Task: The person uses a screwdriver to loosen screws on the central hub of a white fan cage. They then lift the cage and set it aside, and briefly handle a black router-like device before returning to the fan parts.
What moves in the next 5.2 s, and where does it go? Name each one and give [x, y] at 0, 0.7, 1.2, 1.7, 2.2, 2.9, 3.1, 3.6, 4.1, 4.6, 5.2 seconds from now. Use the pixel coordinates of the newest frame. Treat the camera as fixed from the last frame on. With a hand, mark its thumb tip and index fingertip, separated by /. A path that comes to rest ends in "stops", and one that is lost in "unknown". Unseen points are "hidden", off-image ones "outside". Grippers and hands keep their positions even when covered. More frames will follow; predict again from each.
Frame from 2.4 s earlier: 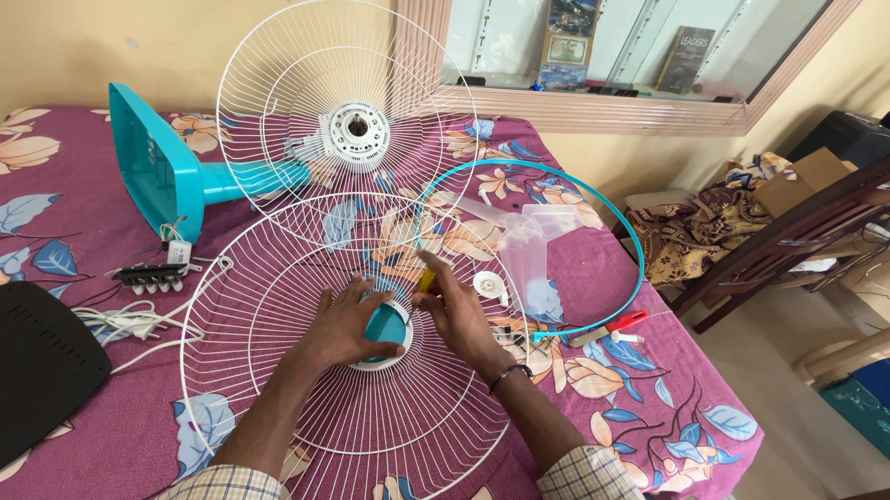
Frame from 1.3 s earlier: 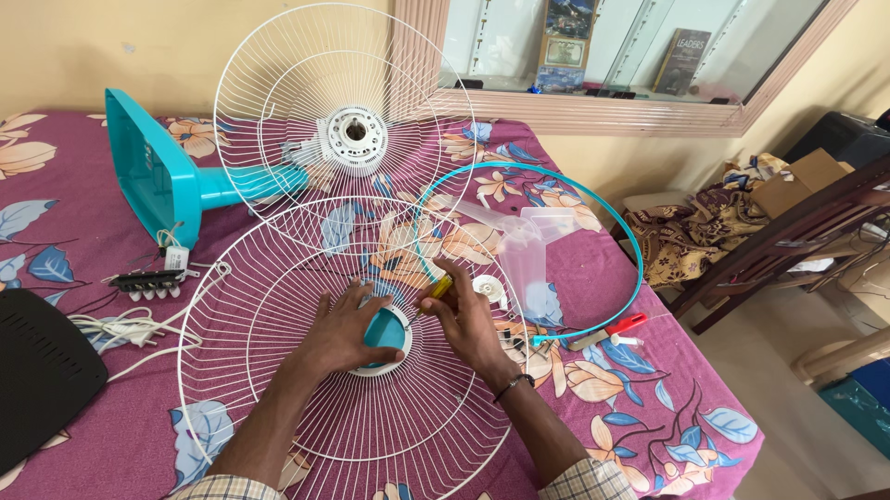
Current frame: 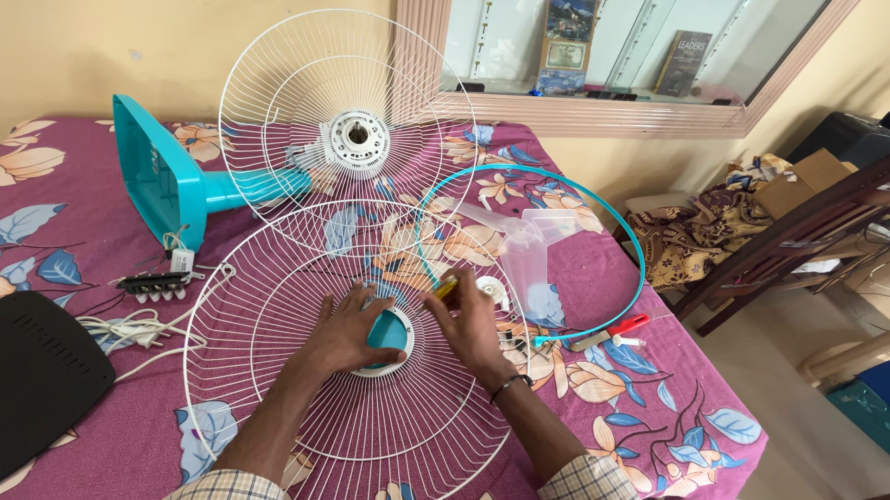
yellow-handled screwdriver: [439, 292] [437, 294] [425, 299] [429, 303] [441, 295] [436, 297] [426, 296] [422, 299] [445, 289] [438, 293] [429, 301]
right hand: [427, 294]/[445, 277] [429, 304]/[433, 262] [412, 307]/[430, 286] [415, 306]/[437, 293] [433, 300]/[442, 268] [430, 302]/[429, 269] [422, 305]/[421, 272] [409, 303]/[426, 287] [432, 292]/[451, 277] [432, 305]/[434, 268] [427, 308]/[423, 275]

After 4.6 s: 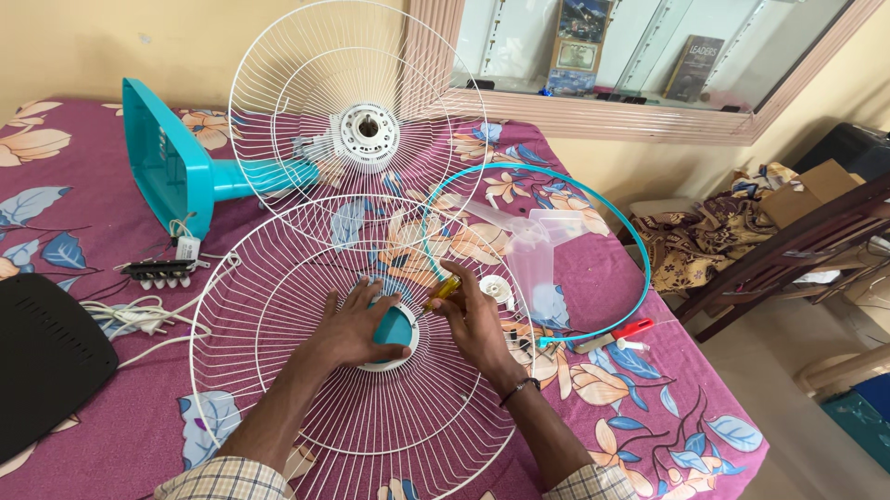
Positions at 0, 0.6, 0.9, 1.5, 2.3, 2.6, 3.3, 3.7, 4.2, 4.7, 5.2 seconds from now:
yellow-handled screwdriver: [444, 290] [434, 297] [430, 301] [435, 295] [416, 289] [418, 289] [442, 284] [447, 268] [446, 287] [444, 288] [434, 296]
left hand: [410, 356]/[396, 295] [409, 357]/[395, 295] [408, 357]/[395, 296] [409, 356]/[395, 294] [406, 356]/[394, 296] [406, 356]/[395, 294] [396, 320]/[377, 271] [385, 350]/[361, 285] [373, 385]/[343, 300] stops
right hand: [438, 301]/[440, 265] [432, 304]/[430, 271] [426, 310]/[426, 280] [430, 305]/[434, 275] [405, 300]/[409, 269] [406, 297]/[420, 274] [428, 285]/[443, 266] [437, 278]/[448, 240] [438, 294]/[444, 259] [437, 298]/[440, 261] [428, 307]/[427, 268]

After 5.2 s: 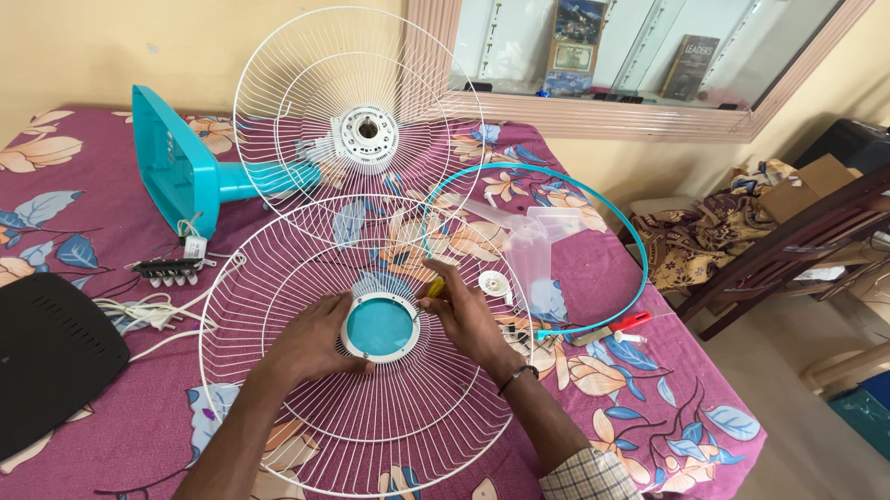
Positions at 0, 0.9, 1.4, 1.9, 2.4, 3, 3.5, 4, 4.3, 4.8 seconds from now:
yellow-handled screwdriver: [432, 290] [419, 287] [418, 285] [428, 284] [440, 282] [440, 283] [426, 281] [420, 279] [435, 277] [447, 274]
right hand: [427, 301]/[426, 263] [408, 300]/[415, 284] [403, 291]/[417, 270] [410, 287]/[433, 274] [432, 289]/[435, 258] [430, 291]/[431, 261] [414, 293]/[424, 271] [407, 287]/[424, 270] [420, 278]/[443, 270] [432, 275]/[455, 256]

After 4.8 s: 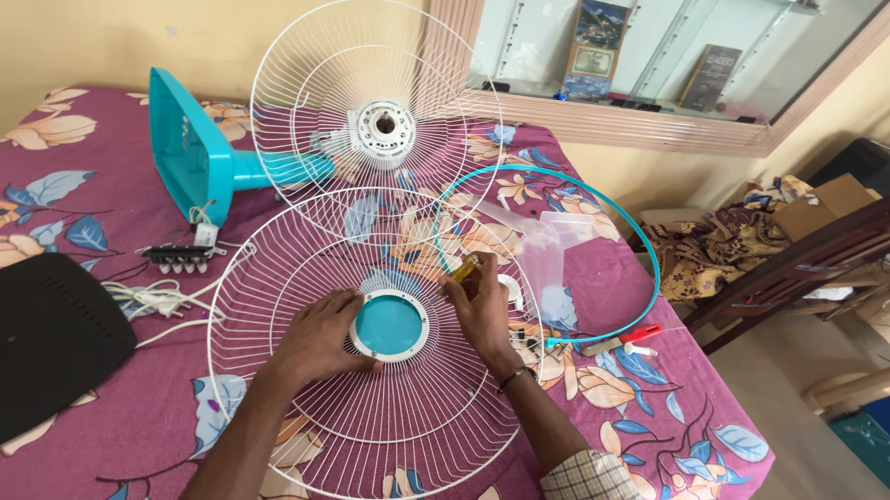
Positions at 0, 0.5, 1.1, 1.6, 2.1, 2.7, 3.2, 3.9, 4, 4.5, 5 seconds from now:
yellow-handled screwdriver: [459, 275] [451, 280] [450, 279] [439, 283] [437, 283] [435, 291] [442, 290] [459, 288] [459, 289] [441, 285] [436, 283]
right hand: [444, 275]/[468, 257] [442, 286]/[445, 253] [443, 287]/[446, 255] [426, 291]/[430, 269] [427, 294]/[428, 268] [427, 293]/[434, 277] [429, 293]/[444, 280] [446, 296]/[455, 272] [444, 296]/[451, 272] [433, 292]/[433, 271] [427, 294]/[432, 274]

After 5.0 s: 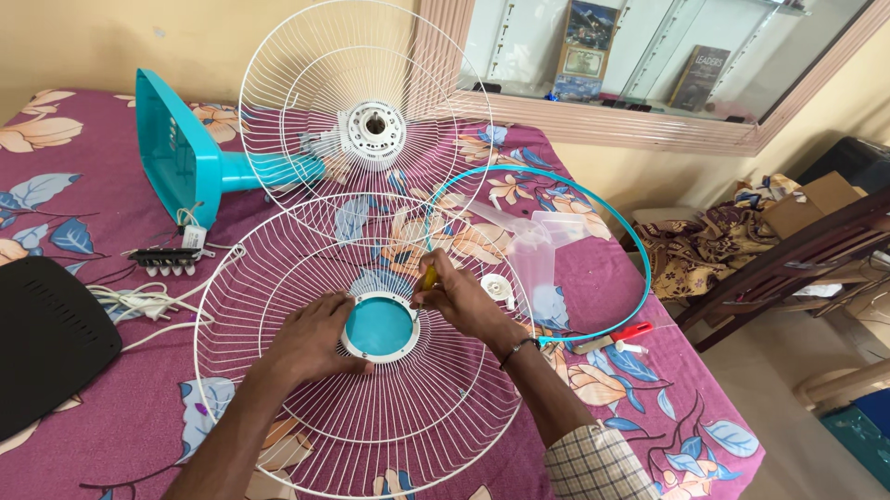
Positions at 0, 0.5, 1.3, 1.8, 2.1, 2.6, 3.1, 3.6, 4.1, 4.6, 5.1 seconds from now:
yellow-handled screwdriver: [427, 282] [422, 278] [433, 282] [461, 278] [452, 283] [439, 284] [423, 275] [422, 277] [423, 282] [438, 283] [458, 273]
right hand: [418, 293]/[422, 273] [406, 293]/[417, 262] [414, 284]/[435, 264] [449, 282]/[463, 253] [441, 290]/[451, 256] [428, 295]/[432, 265] [412, 287]/[407, 243] [416, 288]/[412, 263] [408, 288]/[423, 273] [416, 287]/[439, 273] [447, 282]/[468, 240]

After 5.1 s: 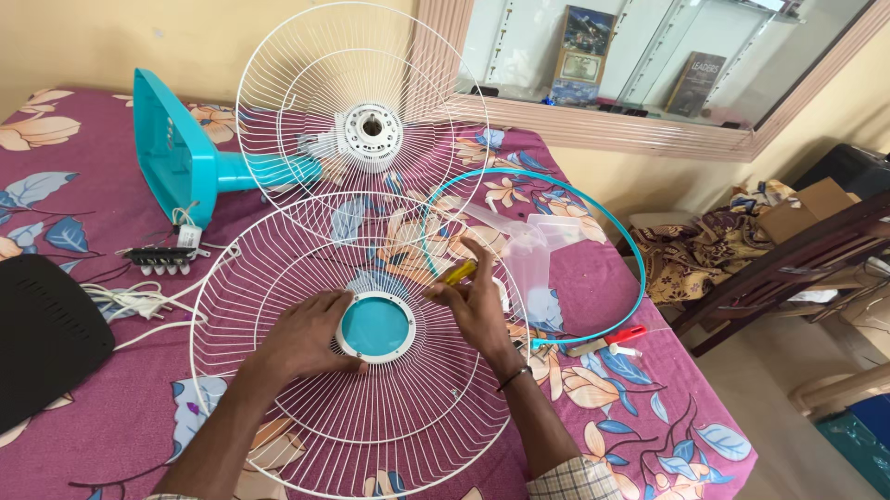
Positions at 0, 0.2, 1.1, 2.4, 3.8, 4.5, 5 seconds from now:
yellow-handled screwdriver: [455, 275] [445, 278] [441, 282] [424, 282] [437, 283] [389, 237] [391, 258]
left hand: [366, 380]/[347, 294] [366, 380]/[347, 296] [368, 379]/[348, 296] [369, 378]/[347, 297] [369, 379]/[346, 297] [356, 363]/[349, 304] [336, 300]/[345, 288]
right hand: [444, 283]/[465, 242] [436, 293]/[447, 247] [433, 297]/[434, 259] [413, 297]/[412, 261] [416, 290]/[439, 275] [382, 243]/[394, 215] [382, 261]/[391, 238]

